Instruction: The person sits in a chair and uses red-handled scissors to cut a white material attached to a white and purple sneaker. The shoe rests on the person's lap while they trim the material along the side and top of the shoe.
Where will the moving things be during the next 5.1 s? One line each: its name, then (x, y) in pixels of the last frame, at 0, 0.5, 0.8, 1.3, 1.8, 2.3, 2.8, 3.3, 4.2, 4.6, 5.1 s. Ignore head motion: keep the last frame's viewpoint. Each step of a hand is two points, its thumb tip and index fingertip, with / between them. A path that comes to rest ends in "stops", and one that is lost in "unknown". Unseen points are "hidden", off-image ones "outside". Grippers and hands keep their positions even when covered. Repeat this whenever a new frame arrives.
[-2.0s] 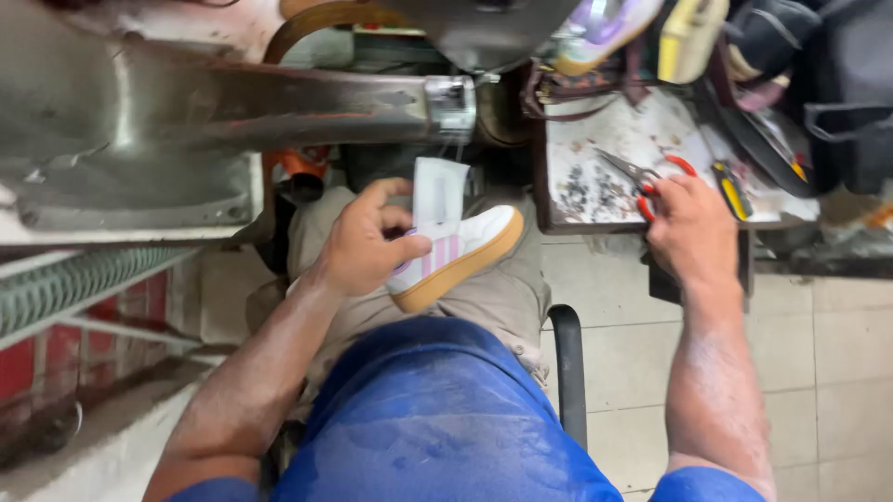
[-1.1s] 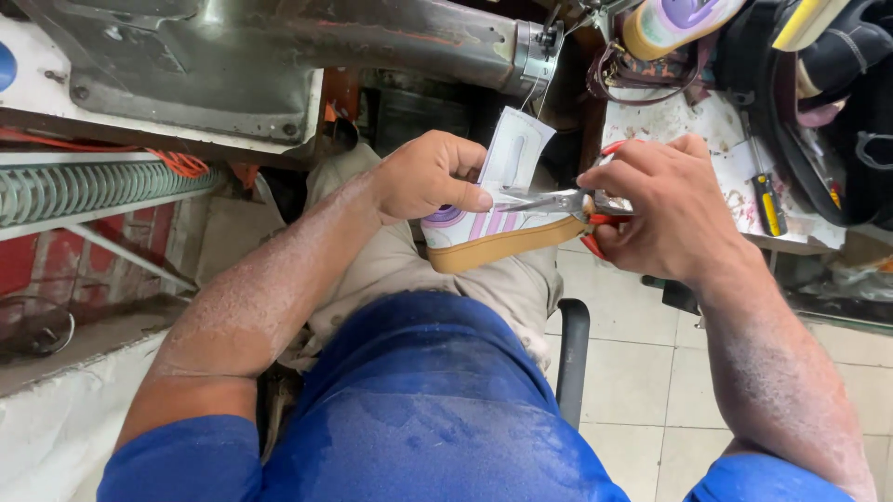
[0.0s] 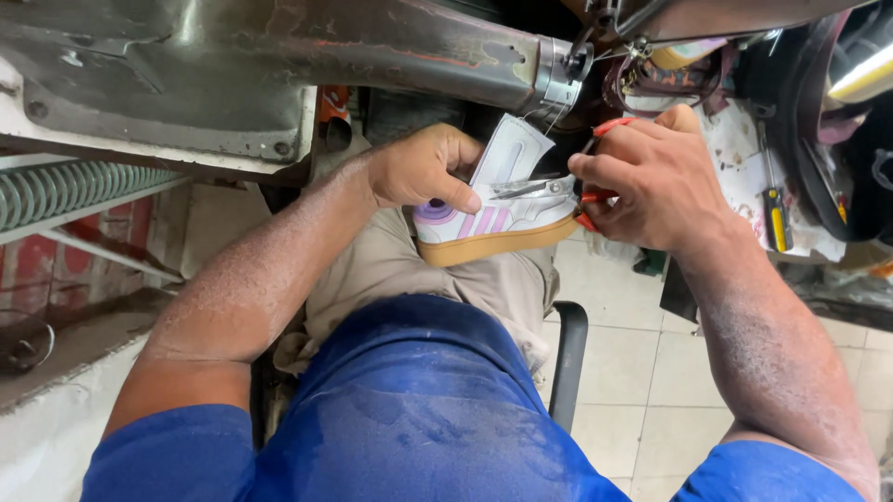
white and purple sneaker: (494, 220) (477, 154) (468, 149) (477, 157) (488, 182) (491, 259) (488, 273) (500, 277) (501, 277) (492, 287) (460, 368)
red-handled scissors: (565, 187) (611, 223) (546, 225) (529, 225) (563, 232) (548, 307) (612, 314) (582, 343) (555, 309) (568, 309) (498, 350)
left hand: (486, 220)/(504, 191) (470, 182)/(469, 192) (472, 184)/(466, 199) (480, 193)/(472, 211) (488, 217)/(483, 236) (477, 272)/(481, 273) (478, 288)/(480, 285) (504, 297)/(505, 301) (501, 290)/(499, 288) (496, 270)/(492, 261) (479, 335)/(469, 315)
right hand: (586, 186)/(577, 172) (594, 257)/(614, 207) (540, 248)/(559, 211) (533, 246)/(541, 218) (524, 227)/(553, 210) (520, 293)/(537, 291) (571, 315)/(598, 299) (544, 344)/(570, 327) (550, 292)/(561, 290) (543, 303)/(568, 294) (484, 353)/(498, 342)

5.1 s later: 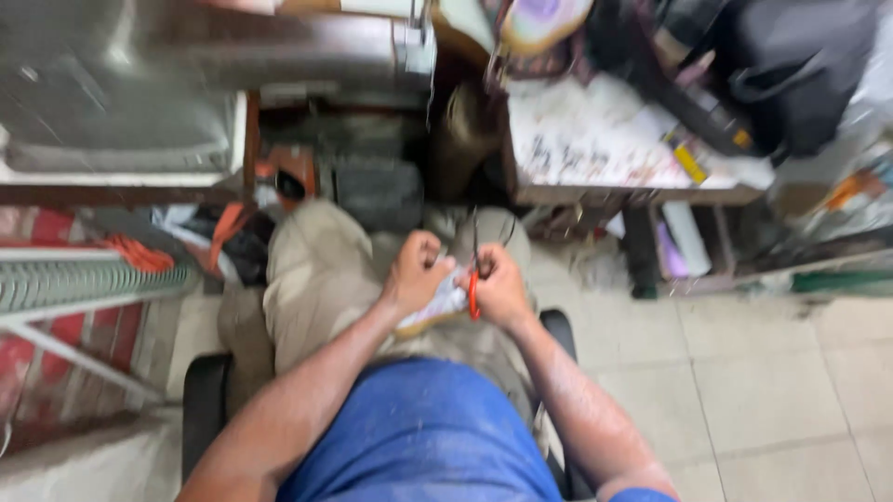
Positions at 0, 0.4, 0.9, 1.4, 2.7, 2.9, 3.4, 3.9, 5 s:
white and purple sneaker: (440, 300) (454, 357) (438, 291) (436, 296) (436, 273) (435, 272) stops
red-handled scissors: (474, 273) (501, 322) (513, 257) (559, 222) (496, 307) (493, 308) (514, 297) (503, 305) (489, 310)
left hand: (449, 260)/(438, 246) (452, 342)/(453, 307) (436, 252)/(449, 215) (435, 262)/(444, 240) (451, 277)/(441, 289) (455, 279)/(444, 289) (449, 270)/(440, 280) (447, 266)/(443, 278) (435, 261)/(431, 273)
right hand: (461, 280)/(472, 265) (476, 332)/(491, 312) (483, 264)/(510, 230) (521, 238)/(548, 211) (489, 340)/(496, 301) (485, 343)/(492, 304) (506, 333)/(514, 297) (496, 341)/(498, 302) (483, 340)/(488, 306)

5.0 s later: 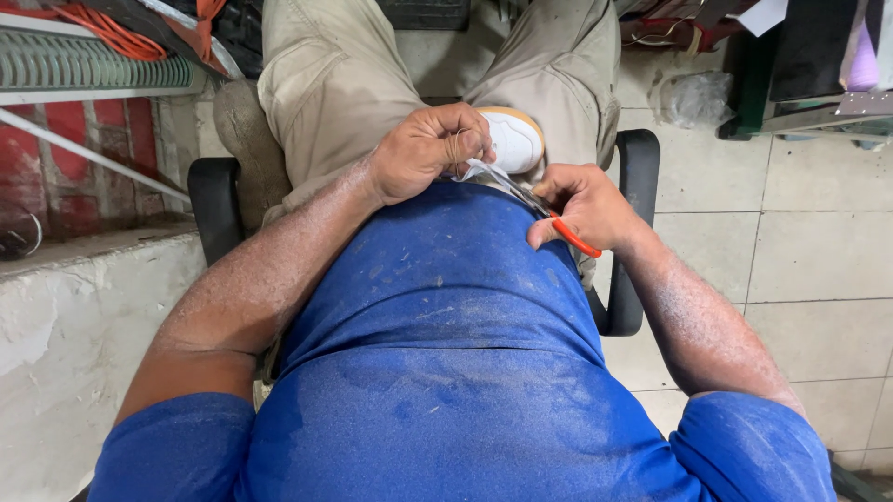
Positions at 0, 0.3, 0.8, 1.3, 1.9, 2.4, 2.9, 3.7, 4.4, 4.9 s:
white and purple sneaker: (491, 142) (492, 142) (489, 142) (488, 131) (483, 133) (487, 132) (483, 129) (465, 138) (477, 144) (484, 148)
red-handled scissors: (539, 208) (537, 205) (555, 173) (543, 76) (548, 108) (562, 80) (574, 95) (555, 154) (572, 159) (577, 162)
left hand: (485, 133)/(477, 151) (486, 138)/(475, 155) (460, 86)/(468, 110) (490, 131)/(480, 100) (481, 78)/(472, 91) (484, 95)/(473, 105) (478, 98)/(475, 81) (491, 105)/(495, 83) (497, 112)/(499, 90) (511, 121)/(510, 101)
right hand: (528, 242)/(537, 203) (518, 240)/(526, 195) (514, 194)/(535, 144) (509, 94)/(532, 72) (578, 103)/(567, 103) (592, 72)/(576, 91) (536, 105)/(564, 80) (531, 166)/(539, 155) (548, 176)/(554, 158) (548, 182)/(557, 160)

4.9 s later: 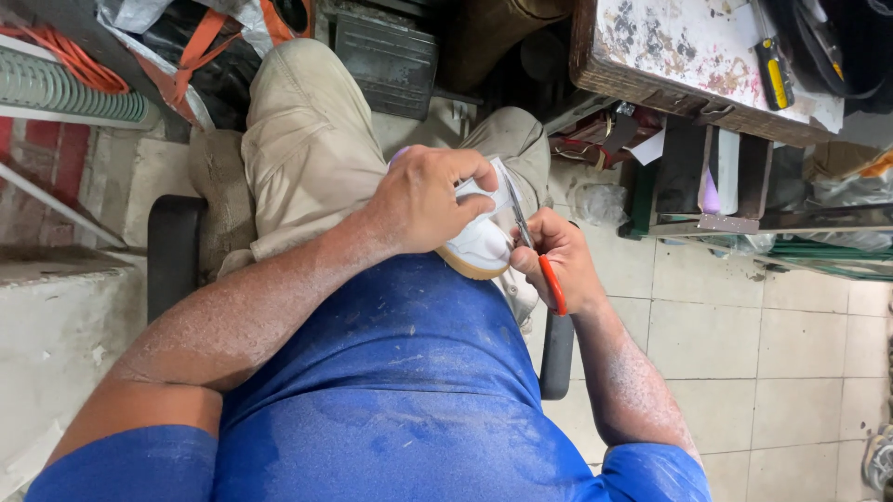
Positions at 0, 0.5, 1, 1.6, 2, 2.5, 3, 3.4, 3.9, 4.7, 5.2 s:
white and purple sneaker: (465, 220) (465, 226) (465, 232) (465, 236) (458, 236) (454, 236) (450, 232) (463, 224) (473, 132) (431, 72) (441, 84)
red-handled scissors: (530, 241) (529, 246) (529, 250) (542, 255) (565, 253) (576, 258) (579, 247) (581, 191) (553, 172) (491, 243) (492, 226)
left hand: (488, 203)/(489, 187) (492, 210)/(491, 196) (494, 217)/(493, 205) (499, 226)/(496, 214) (506, 226)/(504, 212) (497, 231)/(516, 181) (502, 229)/(534, 174) (507, 228)/(540, 136) (456, 145)/(486, 193) (451, 131)/(439, 130) (462, 140)/(450, 137)
right hand: (507, 254)/(513, 238) (508, 252)/(511, 237) (511, 256)/(511, 243) (518, 264)/(525, 240) (540, 272)/(546, 244) (552, 282)/(563, 258) (550, 268)/(560, 243) (531, 201)/(558, 186) (500, 174)/(534, 159) (468, 247)/(464, 233) (476, 224)/(462, 217)

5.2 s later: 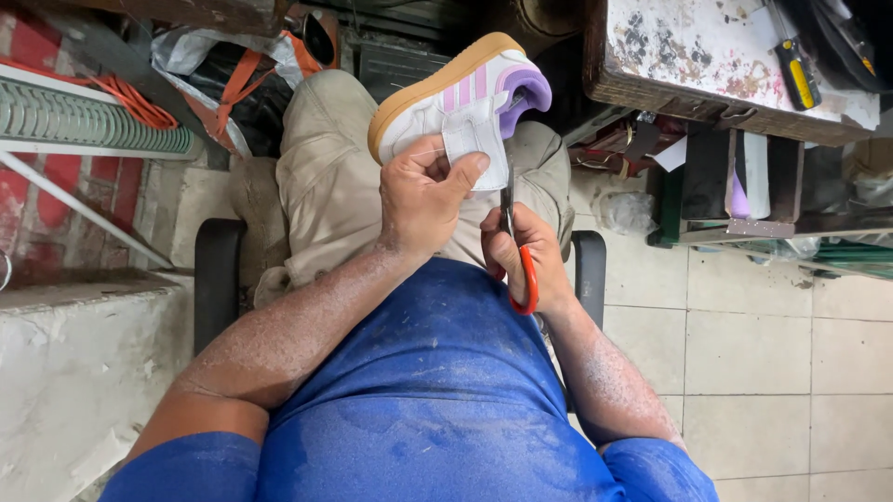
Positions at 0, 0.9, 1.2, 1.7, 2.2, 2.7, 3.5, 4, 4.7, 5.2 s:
white and purple sneaker: (459, 106) (465, 122) (464, 128) (465, 134) (468, 137) (468, 142) (489, 201) (464, 213) stops
red-handled scissors: (512, 237) (521, 237) (519, 239) (517, 233) (518, 234) (607, 199) (547, 190) (545, 230) (529, 237) (543, 239)
left hand: (481, 157)/(469, 154) (481, 171)/(474, 164) (481, 173)/(475, 168) (484, 182)/(473, 192) (494, 190)/(470, 207) (486, 189)/(470, 192) (495, 205)/(497, 161) (503, 195)/(496, 184) stops
right hand: (496, 236)/(483, 229) (491, 243)/(501, 229) (484, 244)/(498, 233) (482, 245)/(503, 226) (489, 231)/(504, 225) (561, 183)/(582, 177) (513, 199)/(527, 177) (518, 229)/(520, 221) (503, 245)/(504, 233) (510, 247)/(521, 234)

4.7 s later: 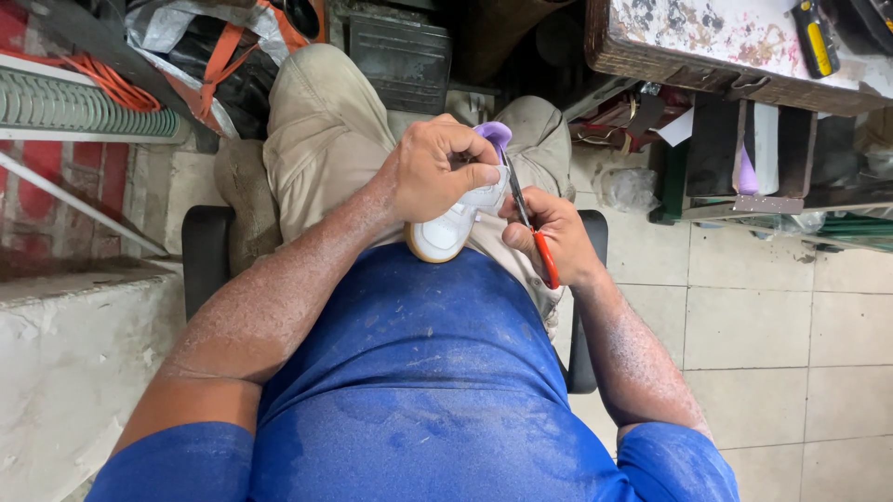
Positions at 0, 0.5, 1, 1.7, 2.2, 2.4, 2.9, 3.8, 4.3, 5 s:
white and purple sneaker: (456, 198) (453, 197) (455, 206) (441, 188) (471, 189) (478, 192) (482, 198) (497, 216) (485, 203) (452, 191)
red-handled scissors: (527, 220) (542, 221) (528, 199) (515, 228) (495, 235) (498, 241) (504, 250) (552, 257) (598, 189) (535, 169)
left hand: (500, 174)/(496, 163) (495, 170)/(492, 162) (453, 141)/(438, 135) (429, 157)/(440, 123) (454, 179)/(440, 154) (460, 191)/(444, 167) (466, 201)/(453, 178) (493, 226)/(487, 189) (486, 180)/(471, 131) (433, 161)/(457, 141)
right hand: (499, 229)/(501, 215) (507, 231)/(518, 216) (480, 221)/(501, 197) (486, 230)/(499, 200) (463, 251)/(507, 228) (468, 258)/(510, 237) (473, 265)/(513, 252) (521, 284)/(554, 249) (561, 205)/(575, 159) (514, 160)/(523, 157)

